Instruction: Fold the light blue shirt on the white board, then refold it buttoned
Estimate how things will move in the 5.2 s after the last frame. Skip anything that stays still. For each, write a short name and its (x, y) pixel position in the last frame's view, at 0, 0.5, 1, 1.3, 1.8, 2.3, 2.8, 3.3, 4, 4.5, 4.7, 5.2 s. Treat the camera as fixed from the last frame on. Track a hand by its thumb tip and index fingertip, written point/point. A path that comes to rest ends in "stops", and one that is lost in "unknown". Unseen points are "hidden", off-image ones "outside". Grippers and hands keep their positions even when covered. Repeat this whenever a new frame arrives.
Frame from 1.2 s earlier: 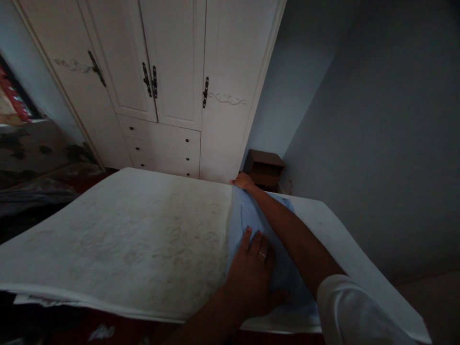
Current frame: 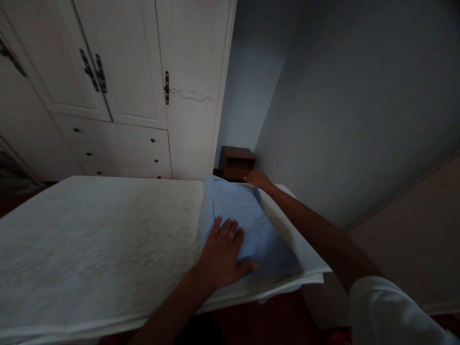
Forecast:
light blue button-up shirt: (244, 220) (246, 225) (248, 226) (249, 232) (245, 231) stops
left hand: (259, 265)/(244, 232) (261, 254)/(248, 231) (265, 268)/(252, 234) (249, 222)/(243, 209) (241, 221)/(228, 207) (228, 191)/(220, 186) (223, 193)/(219, 186) (220, 253)/(208, 226) (207, 275)/(210, 239) (212, 284)/(229, 261) (231, 286)/(234, 268) (246, 264)/(247, 244)
right hand: (242, 179)/(246, 184) (245, 193)/(251, 193) (251, 185)/(254, 193) (254, 198)/(262, 201) (257, 200)/(263, 204) (239, 192)/(243, 183) (245, 197)/(249, 188) (244, 197)/(249, 189) (245, 197)/(250, 191) (243, 197)/(248, 190) (230, 190)/(234, 179) (198, 186)/(205, 178)

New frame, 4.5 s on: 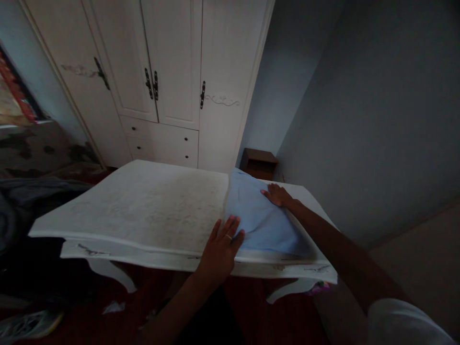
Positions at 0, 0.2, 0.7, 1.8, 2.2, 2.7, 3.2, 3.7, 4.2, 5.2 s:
left hand: (230, 247)/(245, 234) (246, 248)/(249, 238) (260, 236)/(261, 224) (263, 247)/(261, 224) (263, 251)/(261, 224) (262, 249)/(258, 220) (215, 216)/(212, 212) (221, 229)/(222, 229) (243, 222)/(233, 226) (232, 219)/(229, 217)
right hand: (262, 190)/(267, 185) (250, 182)/(254, 174) (223, 176)/(229, 171) (256, 183)/(256, 178) (275, 189)/(274, 179) (274, 257)/(272, 228) (298, 265)/(297, 239) (280, 273)/(278, 244) (243, 290)/(237, 261) (313, 245)/(306, 249)

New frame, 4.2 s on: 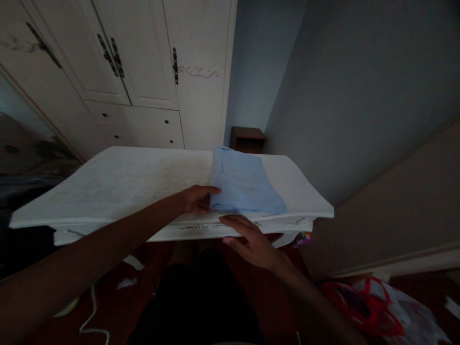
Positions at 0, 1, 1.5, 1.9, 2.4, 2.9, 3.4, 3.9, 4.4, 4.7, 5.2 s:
light blue button-up shirt: (243, 183) (239, 182) (237, 185) (237, 187) (245, 191) (273, 187) (278, 185) (282, 183) stops
left hand: (224, 190)/(216, 196) (214, 189)/(212, 189) unknown
right hand: (225, 242)/(218, 220) (288, 202)/(281, 205) (269, 187)/(262, 192) (263, 194)/(261, 194) (273, 191)/(272, 192) (302, 187)/(300, 189) (306, 179)/(309, 173) (254, 164)/(254, 160) (246, 161)/(246, 158) (206, 186)/(211, 204) (204, 189)/(209, 205)

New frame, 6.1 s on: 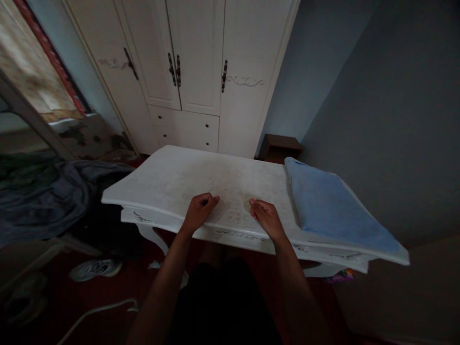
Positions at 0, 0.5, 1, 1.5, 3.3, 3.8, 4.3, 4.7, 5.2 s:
light blue button-up shirt: (331, 206) (331, 206) (331, 206) (331, 206) (335, 190) (264, 63) (212, 89) (227, 131) (216, 195)
left hand: (219, 197)/(207, 208) (222, 198)/(209, 209) (221, 197)/(210, 209) (221, 198)/(210, 209) (222, 198)/(213, 210) (164, 202)/(168, 213) (201, 178)/(129, 129) (194, 119)/(206, 137) (182, 166)/(173, 161)
right hand: (251, 200)/(253, 216) (253, 198)/(252, 214) (252, 200)/(252, 215) (251, 201)/(251, 216) (329, 149)/(330, 152) outside unknown

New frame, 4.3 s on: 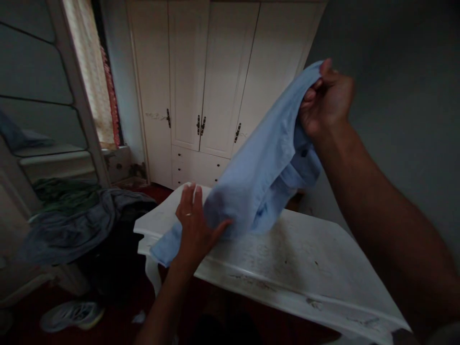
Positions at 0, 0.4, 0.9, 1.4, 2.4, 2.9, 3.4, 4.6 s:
light blue button-up shirt: (255, 177) (259, 200) (234, 235) (232, 233) (235, 232) (234, 238) (238, 240) (237, 243)
left hand: (233, 222)/(201, 188) (234, 182)/(236, 191) (208, 207)/(199, 200) (214, 215)/(214, 211) (209, 262)/(215, 245) (204, 239)/(204, 242) (207, 235)/(197, 231) (249, 278)/(251, 277)
right hand: (313, 53)/(317, 79) (308, 83)/(310, 91) (266, 227)/(260, 222) (290, 231)/(282, 229) (267, 266)/(264, 243) (284, 225)/(278, 226) (321, 238)/(317, 240) (246, 266)/(246, 274)

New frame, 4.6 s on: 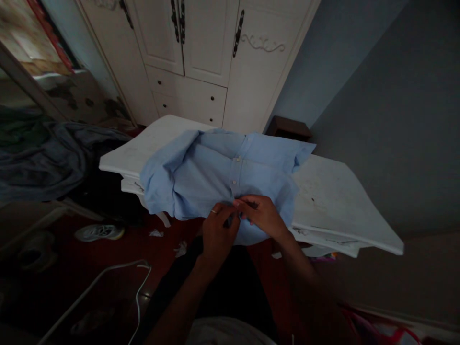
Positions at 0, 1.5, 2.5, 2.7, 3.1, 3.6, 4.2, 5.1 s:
left hand: (237, 213)/(240, 212) (222, 198)/(227, 202) (222, 200)/(227, 203) (231, 202)/(228, 203) (223, 200)/(229, 203) (222, 200)/(229, 205) (219, 200)/(229, 199) (227, 193)/(226, 187)
right hand: (234, 202)/(234, 210) (229, 196)/(227, 200) (232, 199)/(236, 208) (230, 197)/(235, 206) (233, 196)/(228, 201) (229, 197)/(223, 200) (233, 191)/(230, 195) (226, 187)/(231, 188)

